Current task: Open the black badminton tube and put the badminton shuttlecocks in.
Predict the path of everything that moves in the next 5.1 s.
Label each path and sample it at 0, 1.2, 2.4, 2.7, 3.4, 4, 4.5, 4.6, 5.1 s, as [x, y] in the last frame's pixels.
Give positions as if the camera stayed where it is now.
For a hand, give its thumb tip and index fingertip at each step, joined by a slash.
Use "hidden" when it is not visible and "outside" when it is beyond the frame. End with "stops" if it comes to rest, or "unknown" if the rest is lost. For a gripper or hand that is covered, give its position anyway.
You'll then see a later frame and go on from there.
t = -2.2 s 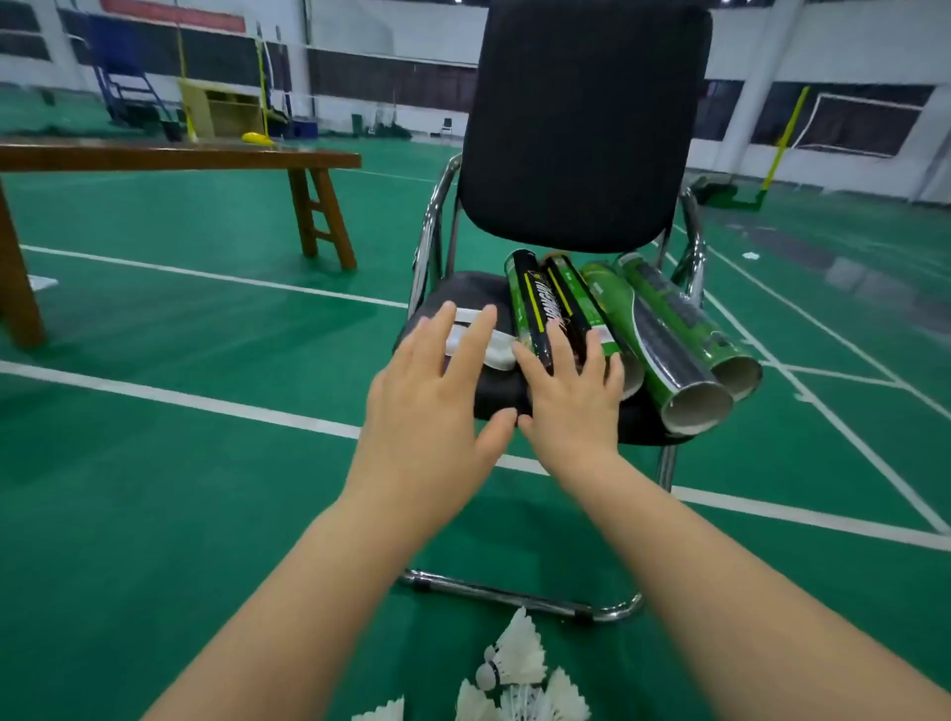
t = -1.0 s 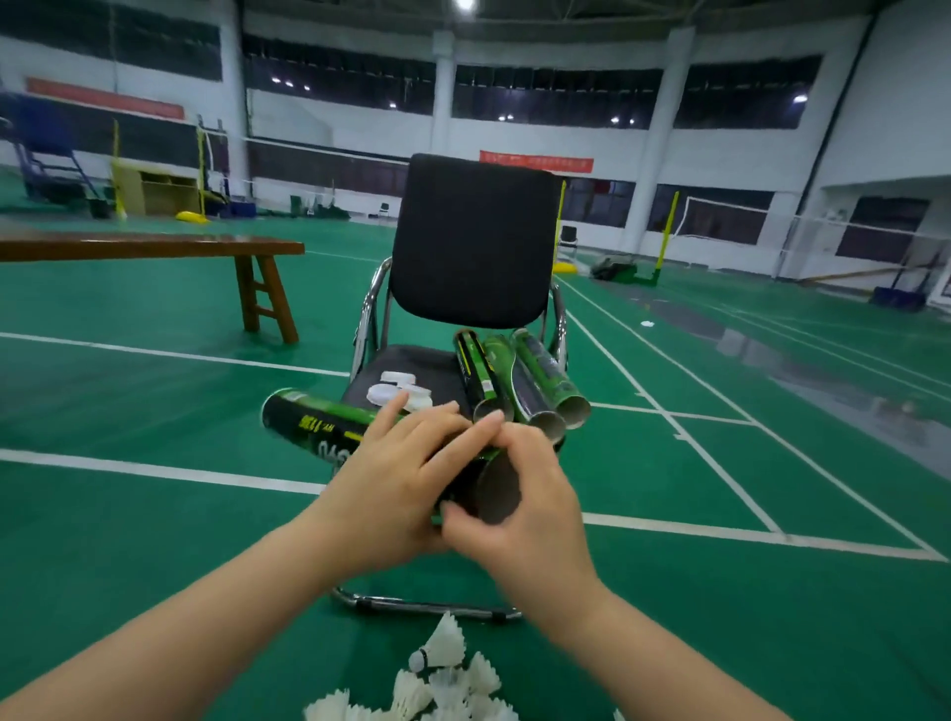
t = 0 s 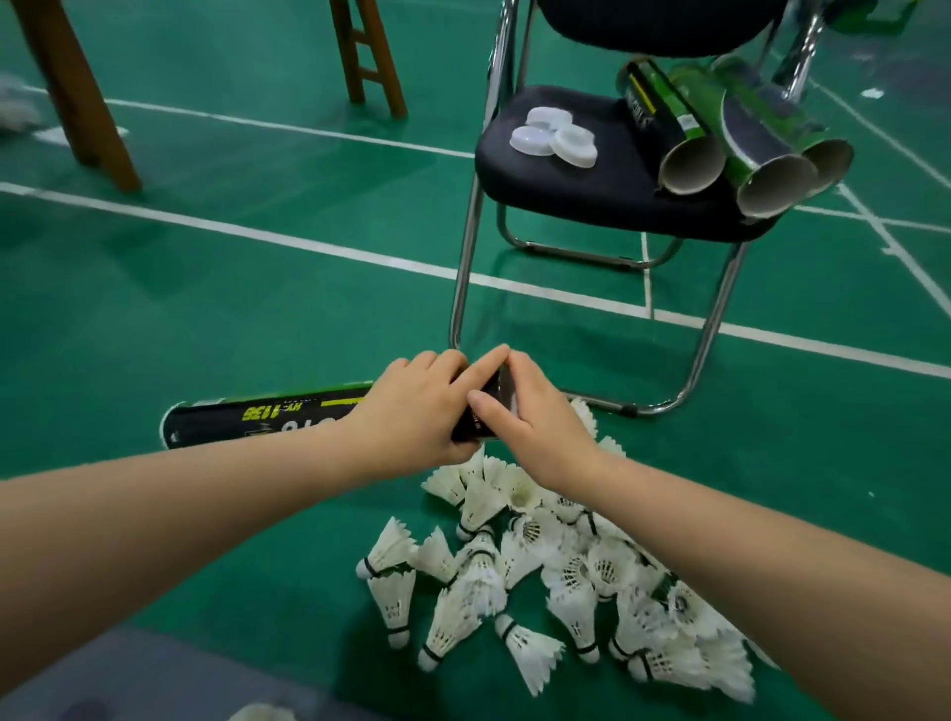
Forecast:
black badminton tube: [334, 416] [312, 453] [312, 449] [309, 447] [330, 440] [318, 437] [308, 455] [311, 457] [362, 440]
white feather shuttlecock: [480, 505] [480, 505] [480, 505] [462, 501] [438, 384] hidden hidden hidden hidden
white feather shuttlecock: [446, 483] [446, 483] [446, 483] [446, 483] [446, 483] [446, 483] [446, 483] [446, 485] [433, 380]
left hand: [473, 441]/[496, 344] [453, 454]/[458, 368] [456, 443]/[461, 360] [429, 444]/[427, 365] [433, 438]/[426, 360] [421, 436]/[416, 360] [402, 452]/[395, 381] [402, 451]/[392, 379] [435, 435]/[422, 364]
right hand: [468, 390]/[479, 377] [528, 411]/[518, 408] [469, 449]/[478, 451] [459, 500]/[474, 501] [445, 389]/[444, 393] [429, 379]/[422, 392] [449, 484]/[438, 473] [451, 476]/[450, 478] [436, 380]/[427, 394]

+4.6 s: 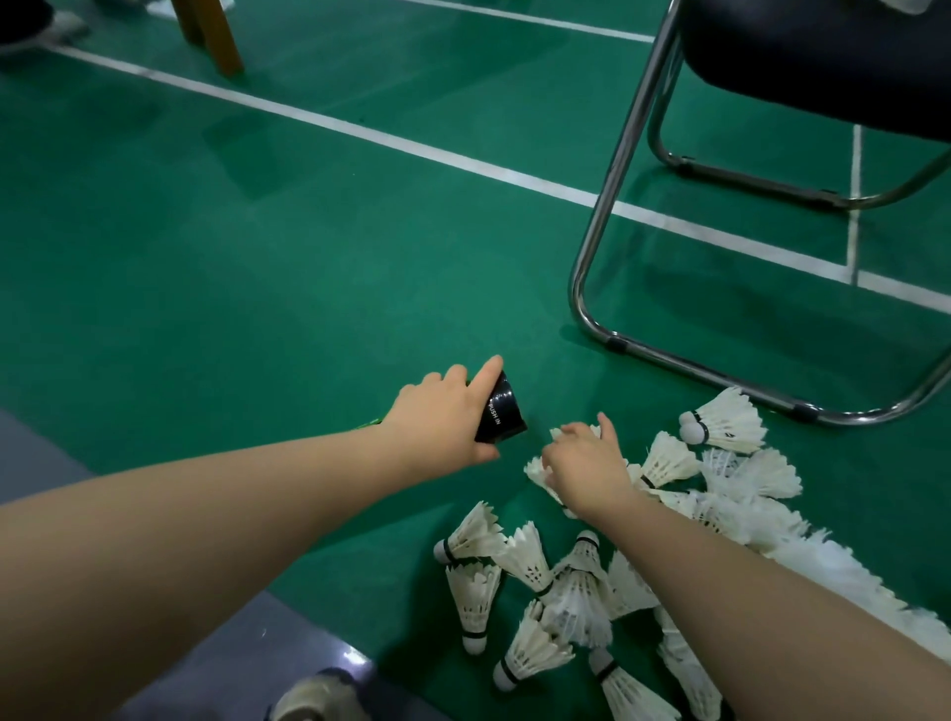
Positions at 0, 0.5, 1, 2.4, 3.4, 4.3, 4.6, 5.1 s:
black badminton tube: [389, 436] [451, 424] [444, 423] [412, 507] [393, 470] [404, 504] [472, 488] [492, 465]
white feather shuttlecock: [544, 477] [554, 359] hidden hidden hidden hidden hidden hidden
white feather shuttlecock: [616, 495] [616, 495] [616, 495] [597, 381] hidden hidden hidden hidden
white feather shuttlecock: [580, 465] [580, 465] [580, 465] [580, 465] [566, 473] [614, 375] hidden hidden
left hand: [500, 439]/[498, 343] [547, 429]/[540, 329] [577, 447]/[590, 342] [586, 450]/[576, 343] [527, 429]/[517, 336] [599, 438]/[589, 328] [645, 484]/[664, 365] [652, 436]/[647, 328]
right hand: [551, 466]/[548, 465] [560, 359]/[546, 377] [549, 359]/[532, 372] [594, 369]/[581, 403] [565, 448]/[561, 434] [612, 376]/[606, 381] [599, 444]/[582, 431] [751, 388]/[732, 385]

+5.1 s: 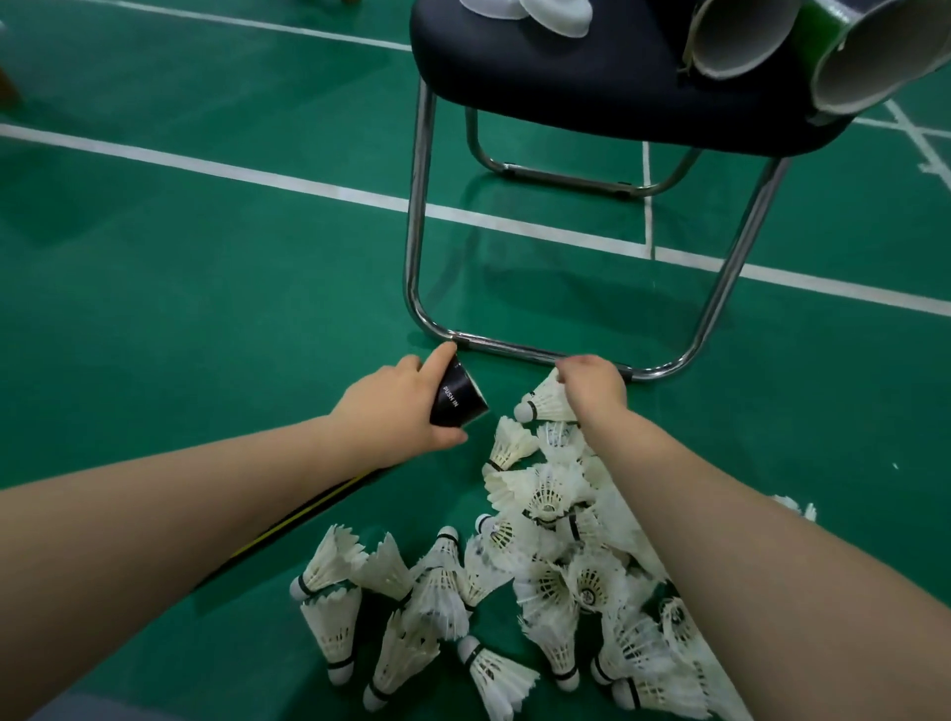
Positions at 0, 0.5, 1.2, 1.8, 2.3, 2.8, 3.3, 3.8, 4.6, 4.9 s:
black badminton tube: [319, 488] [323, 472] [295, 488] [283, 493] [261, 528] [250, 521] [278, 514] [267, 516] [399, 449] [409, 448]
white feather shuttlecock: [547, 401] [538, 399] [517, 399] [433, 384] hidden hidden hidden hidden hidden hidden
white feather shuttlecock: [511, 444] [511, 444] [511, 444] [511, 444] [511, 444] [511, 444] [487, 423] [435, 364] hidden hidden
left hand: [471, 425]/[454, 327] [447, 428]/[432, 341] [429, 433]/[411, 343] [416, 437]/[398, 350] [414, 468]/[400, 373] [396, 445]/[374, 354] [415, 447]/[397, 358] [425, 433]/[402, 346] [499, 440]/[498, 353] [505, 433]/[493, 351]
right hand: [561, 363]/[549, 364] [568, 409]/[550, 393] [527, 421]/[501, 406] [436, 371]/[433, 361] [375, 469]/[360, 458] [471, 400]/[473, 389] [503, 406]/[503, 404] [456, 347]/[451, 351] [473, 425]/[463, 418] [592, 359]/[585, 361]

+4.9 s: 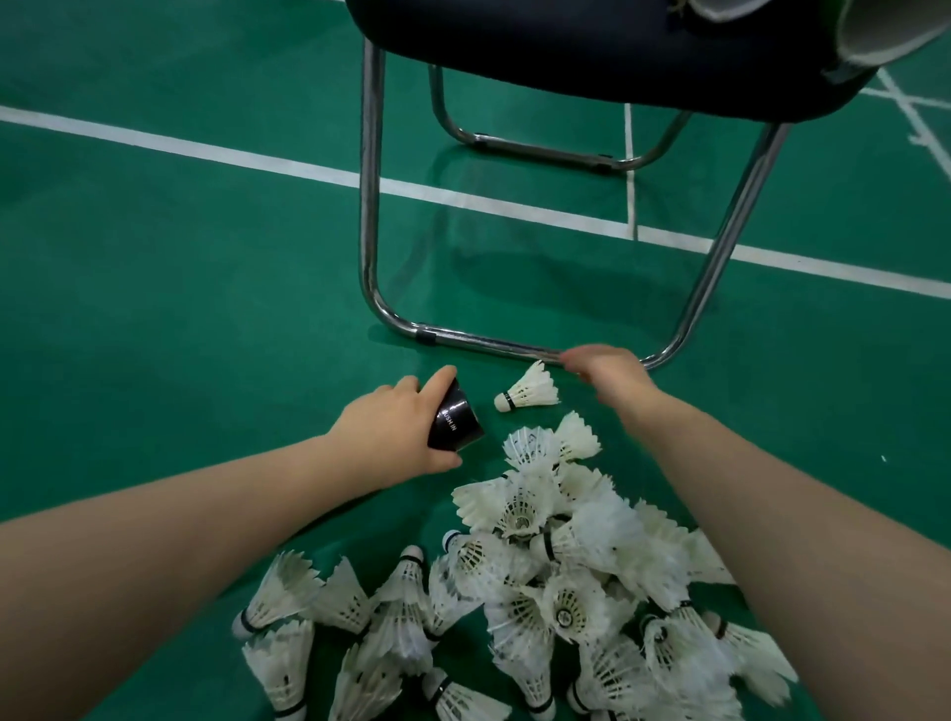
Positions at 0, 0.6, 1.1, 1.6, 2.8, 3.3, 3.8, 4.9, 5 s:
black badminton tube: [357, 468] [324, 475] [213, 538] [72, 625] outside outside outside outside outside
white feather shuttlecock: [529, 389] [495, 359] [399, 399] hidden hidden hidden hidden hidden hidden
white feather shuttlecock: [278, 593] [278, 593] [278, 593] [278, 593] [271, 507] hidden hidden hidden hidden
white feather shuttlecock: [281, 668] [281, 668] [281, 668] [281, 668] [281, 668] [281, 668] [281, 668] [316, 491] [304, 466]
left hand: [467, 447]/[454, 352] [431, 451]/[419, 360] [392, 454]/[369, 351] [302, 520]/[291, 395] [196, 574]/[174, 446] [222, 544]/[198, 423] [223, 633]/[228, 490] [217, 580]/[198, 448] [228, 572]/[207, 442]
right hand: [565, 358]/[558, 359] [522, 357]/[501, 348] [392, 394]/[390, 393] [237, 517]/[213, 511] [281, 482]/[282, 512] [192, 469]/[166, 524] [124, 658]/[112, 636] [343, 468]/[334, 490] [339, 444]/[331, 465]

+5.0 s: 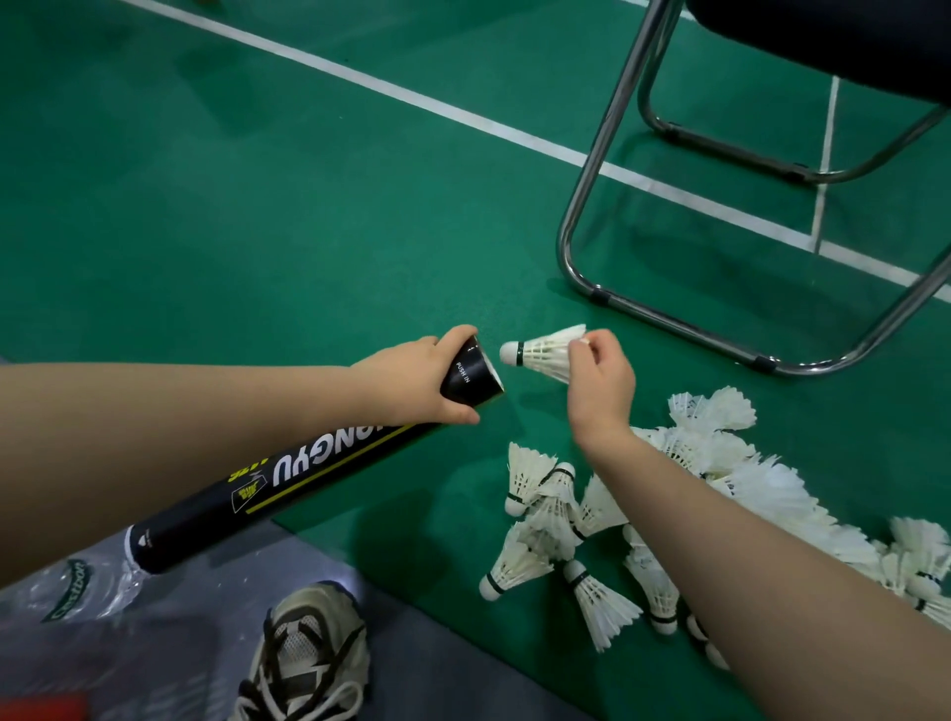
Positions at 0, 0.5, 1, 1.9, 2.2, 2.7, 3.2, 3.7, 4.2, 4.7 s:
black badminton tube: [316, 456] [373, 438] [383, 436] [383, 438] [379, 441] [391, 432] [433, 426] [619, 309] [776, 128] [697, 160]
white feather shuttlecock: [545, 354] [536, 329] hidden hidden hidden hidden hidden hidden hidden hidden
white feather shuttlecock: [528, 474] [528, 474] [528, 474] [529, 470] [550, 426] [585, 332] hidden hidden hidden hidden
left hand: [482, 414]/[473, 319] [526, 395]/[518, 304] [551, 402]/[542, 310] [541, 410]/[537, 317] [538, 415]/[533, 322] [559, 396]/[554, 305] [618, 398]/[619, 288] [720, 227]/[734, 101] outside [837, 19]/outside
right hand: [576, 344]/[567, 358] [541, 319]/[535, 328] [517, 385]/[516, 389] [522, 441]/[533, 443] [559, 404]/[557, 418] [573, 324]/[557, 348] [606, 403]/[594, 385] [704, 173]/[764, 201] outside outside

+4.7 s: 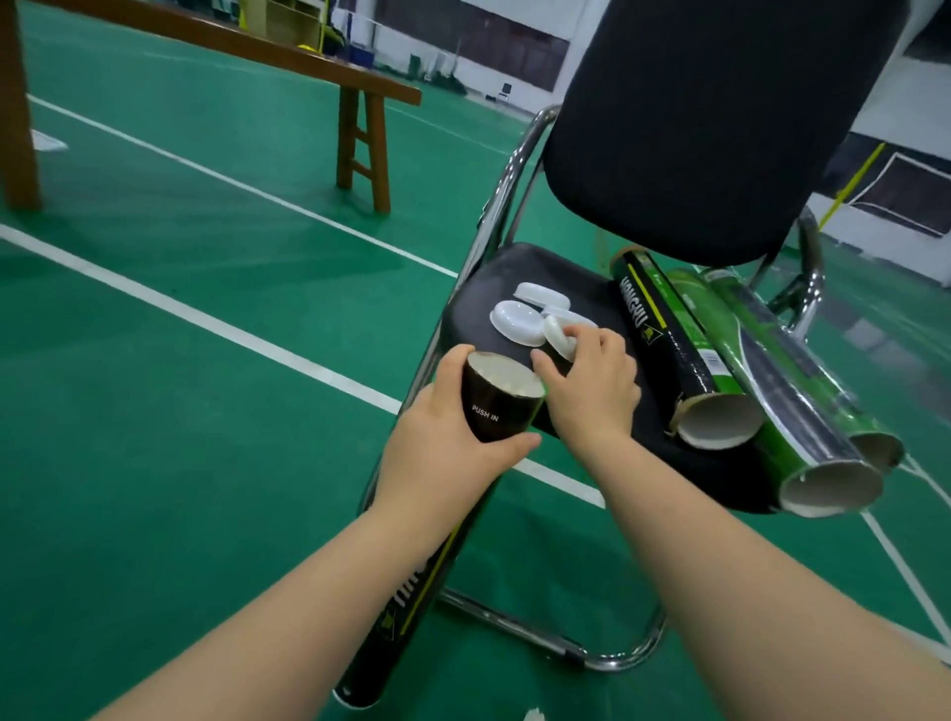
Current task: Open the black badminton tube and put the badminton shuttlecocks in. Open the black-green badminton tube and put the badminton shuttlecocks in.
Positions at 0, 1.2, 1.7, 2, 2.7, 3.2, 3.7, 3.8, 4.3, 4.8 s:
black badminton tube: [431, 543] [442, 687] outside [342, 701] outside hidden hidden outside [741, 318] [662, 328]
white plastic tube cap: [560, 336] [564, 492] [470, 516] [420, 514] [356, 557] hidden hidden outside [713, 414] [640, 414]
left hand: [536, 429]/[476, 339] [591, 590]/[545, 423] [521, 604]/[462, 468] [450, 607]/[396, 484] [399, 645]/[327, 489] unknown
right hand: [541, 349]/[568, 328] [576, 455]/[554, 475] [454, 473]/[451, 469] [376, 512]/[414, 463] [273, 588]/[374, 492] unknown

